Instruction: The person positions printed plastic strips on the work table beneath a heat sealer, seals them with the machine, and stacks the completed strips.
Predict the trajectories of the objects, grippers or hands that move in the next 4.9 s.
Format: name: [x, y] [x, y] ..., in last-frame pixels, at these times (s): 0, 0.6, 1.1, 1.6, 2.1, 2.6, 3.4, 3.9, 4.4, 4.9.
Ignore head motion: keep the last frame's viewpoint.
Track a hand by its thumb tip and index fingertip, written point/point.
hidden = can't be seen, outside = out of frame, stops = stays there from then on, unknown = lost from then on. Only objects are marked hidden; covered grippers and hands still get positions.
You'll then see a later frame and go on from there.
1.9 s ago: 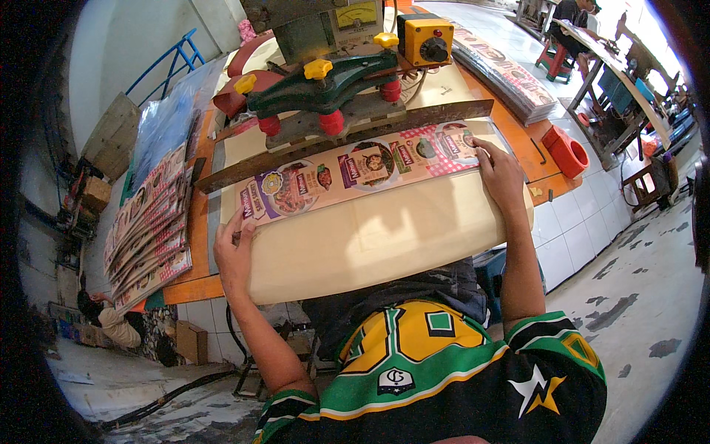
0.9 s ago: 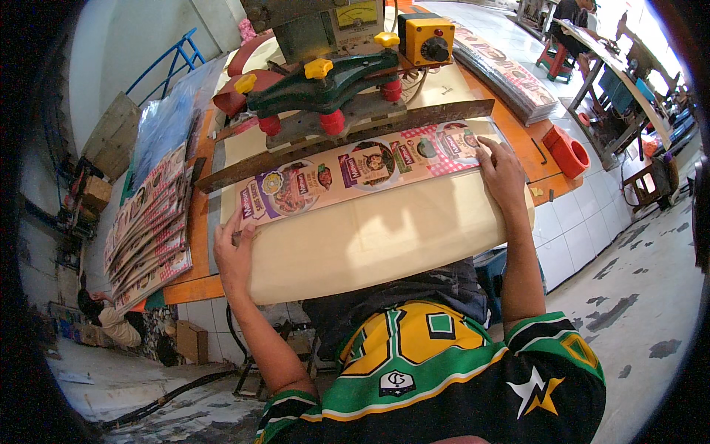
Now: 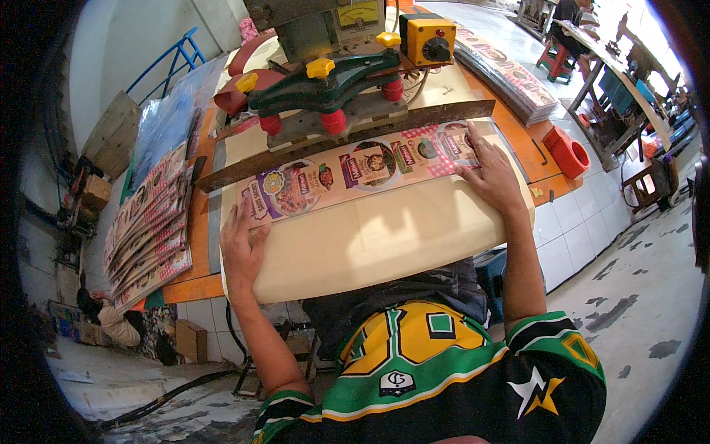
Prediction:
left hand: [268, 226]/[254, 201] [271, 225]/[257, 204] [271, 227]/[253, 200] [271, 226]/[251, 198] [271, 226]/[250, 197] [266, 221]/[239, 197] [264, 221]/[239, 199] [224, 210]/[220, 196] [201, 205]/[233, 188] [222, 185]/[240, 182]
right hand: [457, 167]/[472, 125] [456, 170]/[469, 128] [461, 164]/[475, 126] [457, 169]/[473, 126] [457, 167]/[474, 126] [462, 162]/[481, 125] [471, 158]/[487, 123] [485, 137]/[488, 118] [511, 122]/[475, 129] [489, 120]/[471, 122]

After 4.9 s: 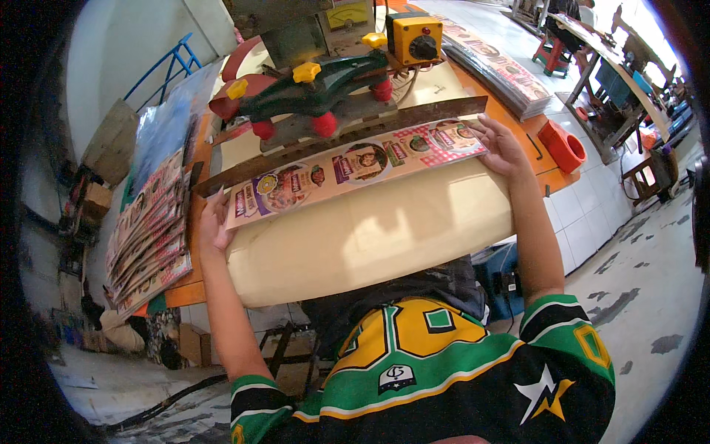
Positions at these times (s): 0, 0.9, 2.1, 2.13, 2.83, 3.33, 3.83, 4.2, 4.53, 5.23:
left hand: [218, 191]/[236, 188] [222, 196]/[233, 188] [227, 197]/[240, 191] [227, 198]/[241, 192] stops
right hand: [480, 118]/[462, 120] [470, 131]/[469, 116] [471, 130]/[470, 113] [470, 130]/[470, 113] [469, 135]/[459, 124] [470, 133]/[460, 120] [470, 135]/[456, 129] [470, 138]/[459, 135] [472, 134]/[461, 134] [484, 126]/[478, 107]

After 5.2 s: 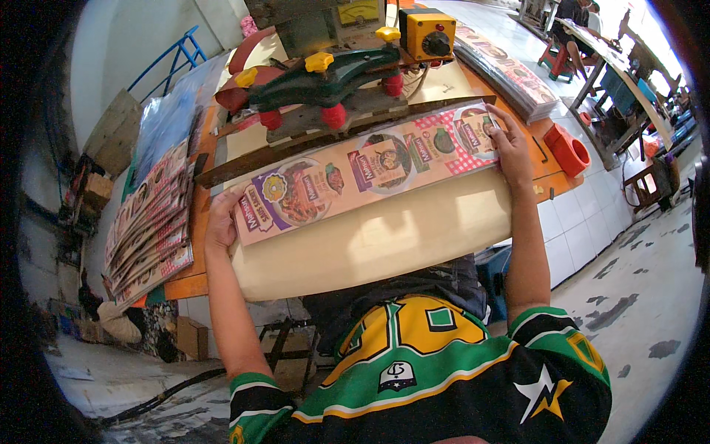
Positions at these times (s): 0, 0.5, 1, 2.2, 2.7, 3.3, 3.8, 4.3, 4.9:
printed plastic strip with food pictures: [367, 168] [358, 174] [356, 181] [354, 182] [353, 182] [354, 180] [356, 180] [352, 175] [347, 154]
left hand: [238, 189]/[247, 189] [217, 185]/[228, 184] [210, 188]/[222, 187] [202, 191]/[213, 185] [199, 191]/[211, 187] [196, 190]/[209, 194] [197, 189]/[209, 191] [202, 190]/[213, 191] [203, 183]/[218, 181]
right hand: [493, 127]/[487, 108] [501, 120]/[498, 131] [501, 120]/[499, 135] [501, 126]/[489, 128] [495, 126]/[484, 126] [497, 126]/[485, 124] [495, 128]/[485, 126] [494, 130]/[491, 129] [485, 122]/[481, 124]

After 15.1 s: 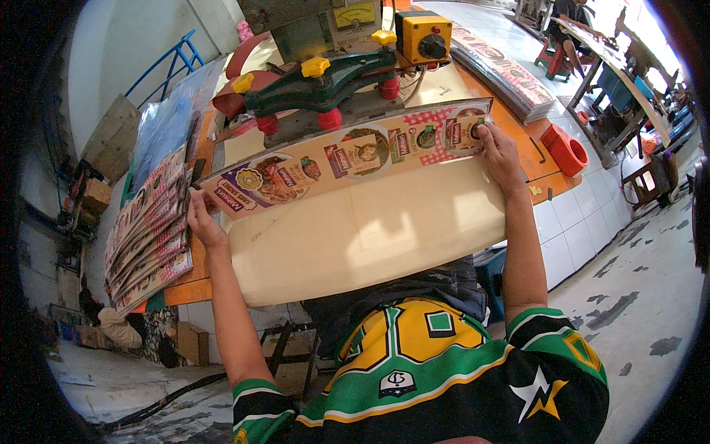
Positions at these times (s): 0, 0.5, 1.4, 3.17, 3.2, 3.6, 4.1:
printed plastic strip with food pictures: [345, 159] [346, 158] [347, 158] [374, 260] [374, 260] [374, 278] [352, 292]
left hand: [191, 193]/[209, 189] [197, 191]/[212, 191] [196, 191]/[210, 191] [413, 171]/[409, 174] [413, 171]/[410, 175] [394, 184]/[394, 187] [302, 245]/[326, 249]
right hand: [482, 127]/[476, 128] [482, 127]/[476, 132] [483, 127]/[477, 134] [422, 206]/[424, 205] [422, 207]/[424, 206] [414, 220]/[416, 218] [372, 288]/[387, 277]

